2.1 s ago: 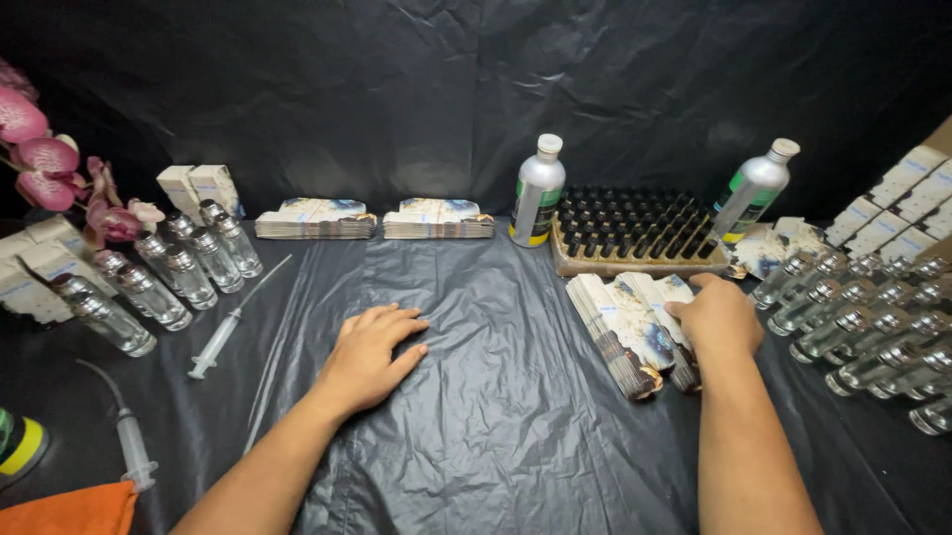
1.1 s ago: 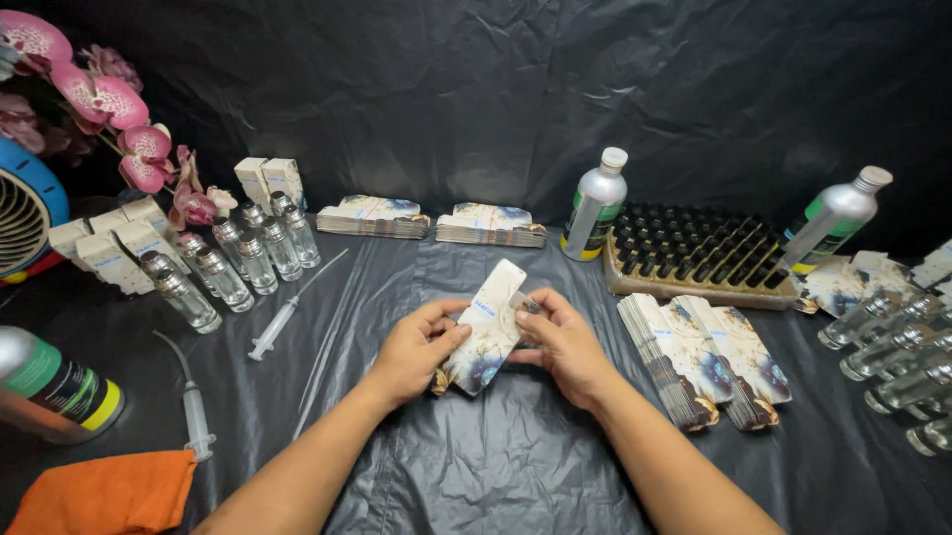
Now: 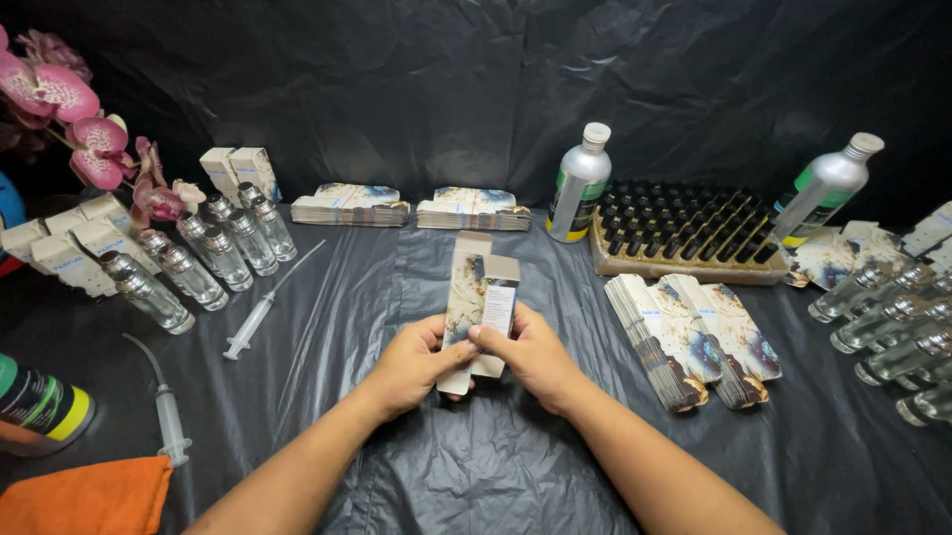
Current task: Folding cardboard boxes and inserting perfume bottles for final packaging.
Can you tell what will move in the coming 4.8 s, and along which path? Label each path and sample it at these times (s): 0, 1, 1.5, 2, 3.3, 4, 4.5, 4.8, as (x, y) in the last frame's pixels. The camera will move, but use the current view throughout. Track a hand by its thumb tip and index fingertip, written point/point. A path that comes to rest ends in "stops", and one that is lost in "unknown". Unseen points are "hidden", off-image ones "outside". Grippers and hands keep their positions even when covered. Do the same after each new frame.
marbled cardboard perfume box: (478, 317) (489, 324) (494, 330) (488, 325) (476, 306) (484, 336) (488, 345) (495, 356)
left hand: (478, 345)/(478, 341) (491, 357)/(490, 356) (492, 364)/(491, 363) (487, 359)/(486, 358) (444, 311)/(446, 316) (461, 330)/(458, 348) (461, 327)/(463, 345) (470, 338)/(469, 356)
right hand: (469, 328)/(477, 314) (491, 311)/(492, 303) (498, 308)/(500, 299) (481, 326)/(481, 320) (470, 336)/(474, 320) (472, 338)/(474, 331) (480, 325)/(482, 321) (502, 312)/(502, 307)

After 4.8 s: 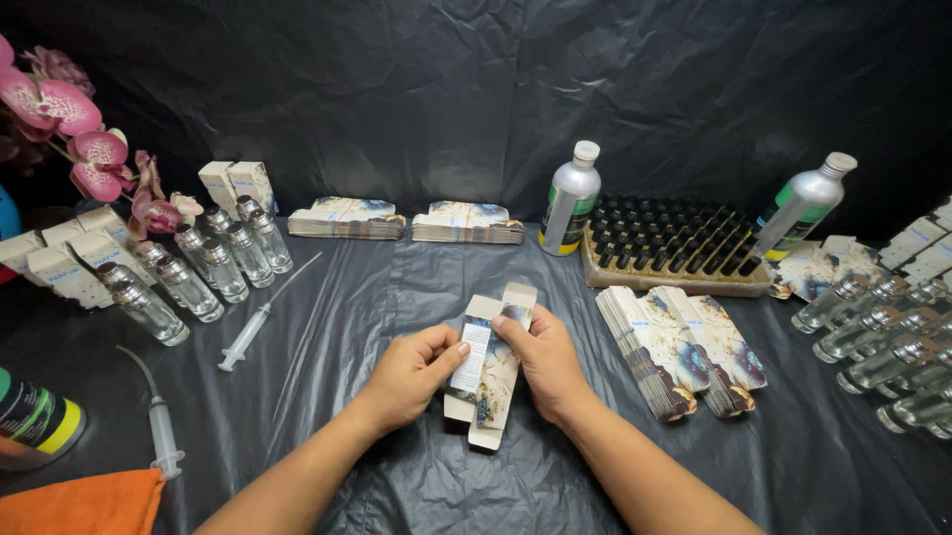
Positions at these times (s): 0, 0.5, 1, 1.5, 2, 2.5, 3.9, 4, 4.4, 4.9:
marbled cardboard perfume box: (489, 364) (488, 355) (475, 349) (476, 355) (477, 362) (493, 391) stops
left hand: (464, 347)/(464, 364) (473, 347)/(463, 351) (470, 354)/(454, 305) (471, 363)/(459, 299) (475, 367)/(474, 317) (489, 394)/(493, 345) (482, 385)/(482, 335) stops
right hand: (496, 321)/(496, 316) (507, 306)/(496, 298) (488, 317)/(495, 282) (487, 330)/(487, 287) (487, 334)/(493, 298) (495, 311)/(498, 303) (484, 307)/(471, 295) (483, 310)/(475, 298) (477, 314)/(477, 305) (481, 315)/(484, 305)

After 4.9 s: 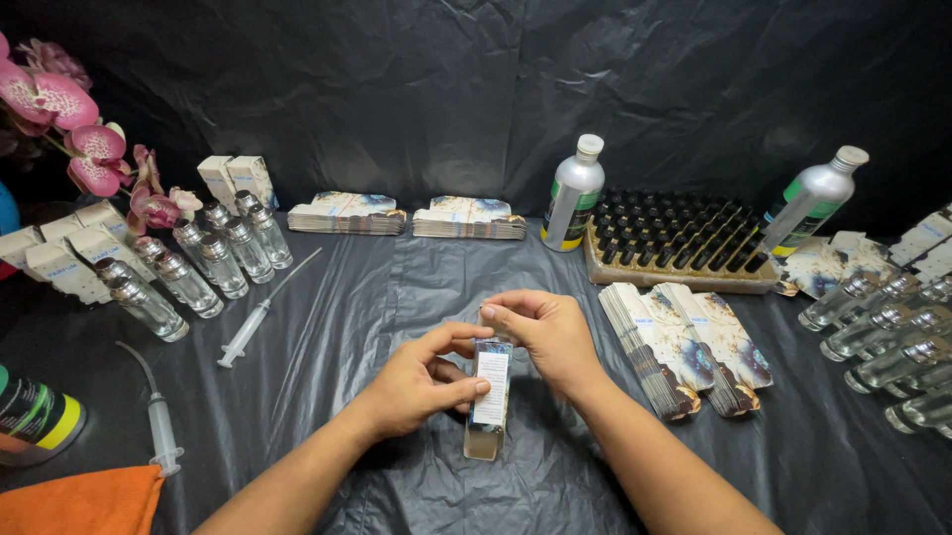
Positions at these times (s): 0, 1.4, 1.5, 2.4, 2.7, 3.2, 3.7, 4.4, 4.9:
marbled cardboard perfume box: (489, 388) (477, 376) (476, 377) (478, 318) (477, 346) (481, 362) (494, 377) (495, 379) (487, 372)
left hand: (487, 389)/(489, 337) (471, 370)/(460, 321) (469, 365)/(458, 318) (462, 370)/(445, 301) (475, 386)/(460, 290) (478, 388)/(480, 323) (489, 403)/(496, 337) (490, 405)/(497, 338) (483, 397)/(485, 330)
right hand: (482, 313)/(486, 303) (491, 314)/(477, 307) (489, 316)/(477, 314) (501, 301)/(527, 261) (485, 317)/(485, 299) (497, 306)/(506, 256) (489, 311)/(491, 312) (489, 313)/(494, 314) (496, 304)/(483, 300)

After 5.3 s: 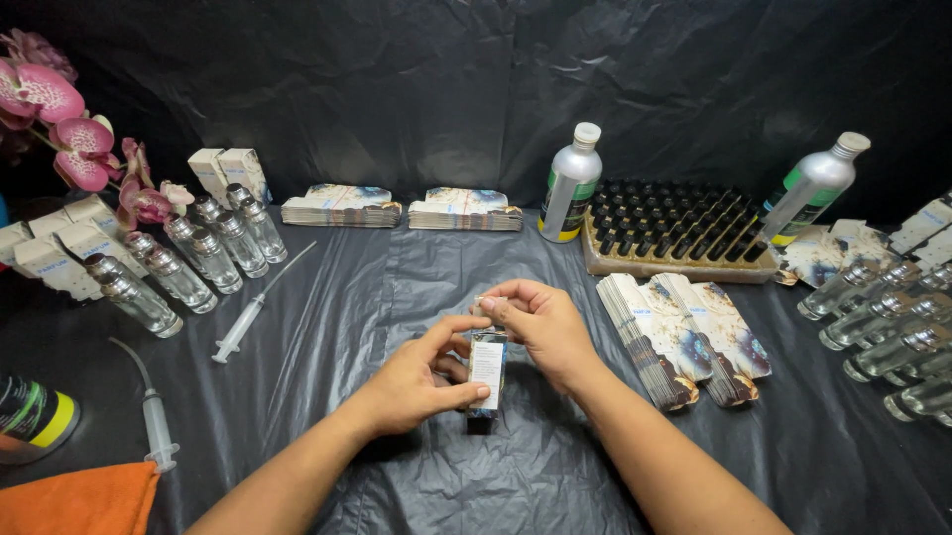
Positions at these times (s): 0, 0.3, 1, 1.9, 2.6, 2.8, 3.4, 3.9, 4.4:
marbled cardboard perfume box: (485, 370) (486, 373) (483, 369) (473, 358) (474, 347) (472, 346) stops
left hand: (481, 394)/(484, 324) (483, 395)/(486, 327) (479, 391)/(483, 323) (474, 382)/(474, 308) (466, 372)/(447, 288) (467, 367)/(441, 278) (457, 357)/(445, 294) stops
right hand: (487, 304)/(484, 300) (483, 308)/(484, 301) (490, 298)/(482, 296) (480, 309)/(468, 283) (500, 302)/(487, 257) (496, 300)/(485, 259) (601, 241)/(604, 206) (767, 203)/(761, 201) (749, 230)/(755, 222)

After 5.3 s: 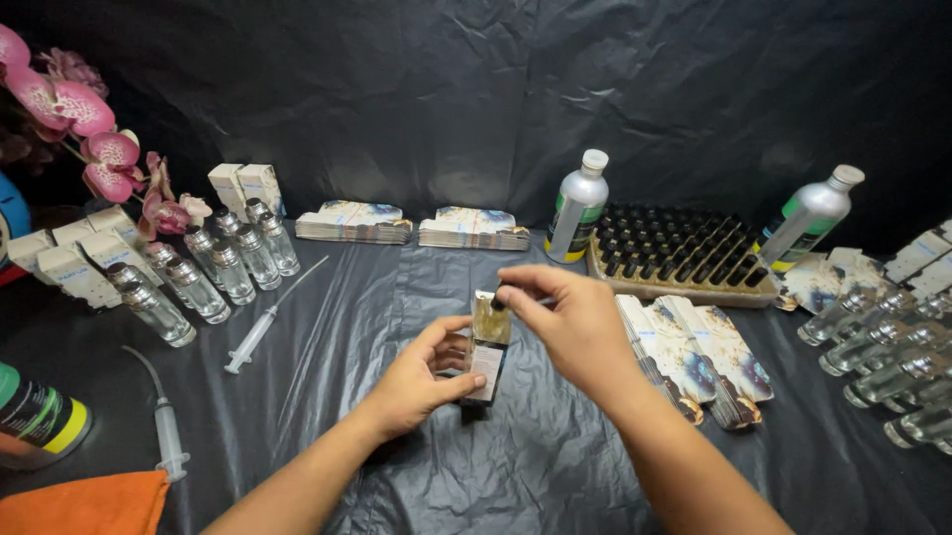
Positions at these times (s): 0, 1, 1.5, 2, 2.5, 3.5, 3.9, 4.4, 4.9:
marbled cardboard perfume box: (483, 367) (479, 359) (481, 359) (482, 362) (480, 362) (443, 315) (459, 306) (513, 254) (534, 246)
left hand: (480, 381)/(471, 321) (479, 370)/(465, 304) (481, 376)/(476, 312) (483, 376)/(472, 318) (481, 375)/(464, 320) (429, 325)/(419, 279) (434, 331)/(413, 298) (504, 267)/(497, 247) (531, 244)/(542, 224)
right hand: (504, 293)/(498, 273) (500, 327)/(485, 292) (501, 336)/(494, 301) (503, 312)/(487, 302) (496, 325)/(484, 315) (472, 352)/(473, 303) (502, 311)/(491, 306) (557, 295)/(556, 285) (560, 319)/(561, 316)

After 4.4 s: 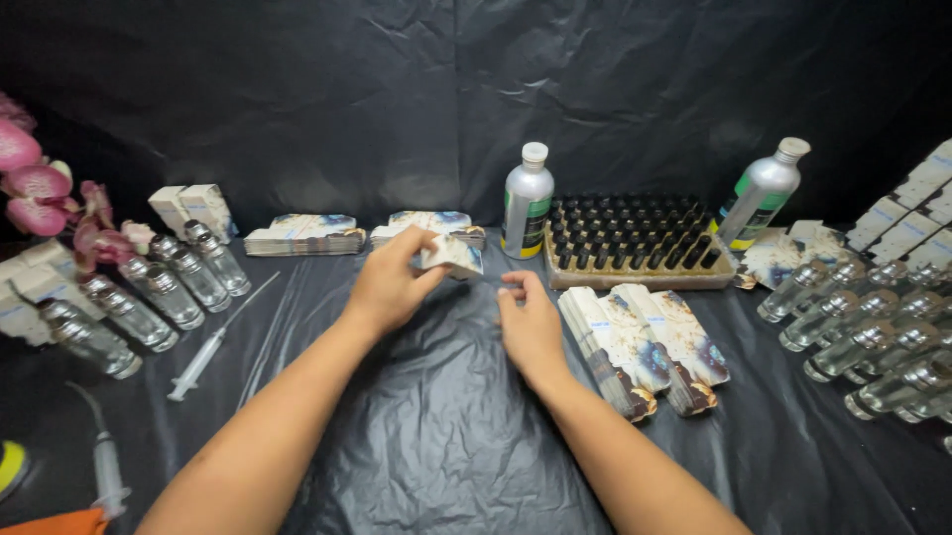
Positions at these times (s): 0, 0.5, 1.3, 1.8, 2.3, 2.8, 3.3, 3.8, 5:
marbled cardboard perfume box: (452, 256) (481, 244) stops
marbled cardboard perfume box: (689, 343) (689, 343) (689, 343) (689, 343) (689, 343) (673, 340) (649, 315) (417, 351) (418, 338)
left hand: (446, 269)/(435, 249) (478, 243)/(487, 222) (467, 247)/(480, 223) (470, 246)/(482, 225) (430, 301)/(439, 263) (392, 408)/(392, 370) (429, 375)/(431, 356) (407, 341)/(408, 309) (436, 370)/(436, 358)
right hand: (504, 293)/(504, 282) (513, 317)/(514, 313) (513, 317)/(514, 312) (513, 317)/(514, 313) (589, 262)/(583, 259) (657, 321)/(677, 295) (650, 282)/(657, 262) (439, 325)/(445, 315) (418, 352)/(422, 344)

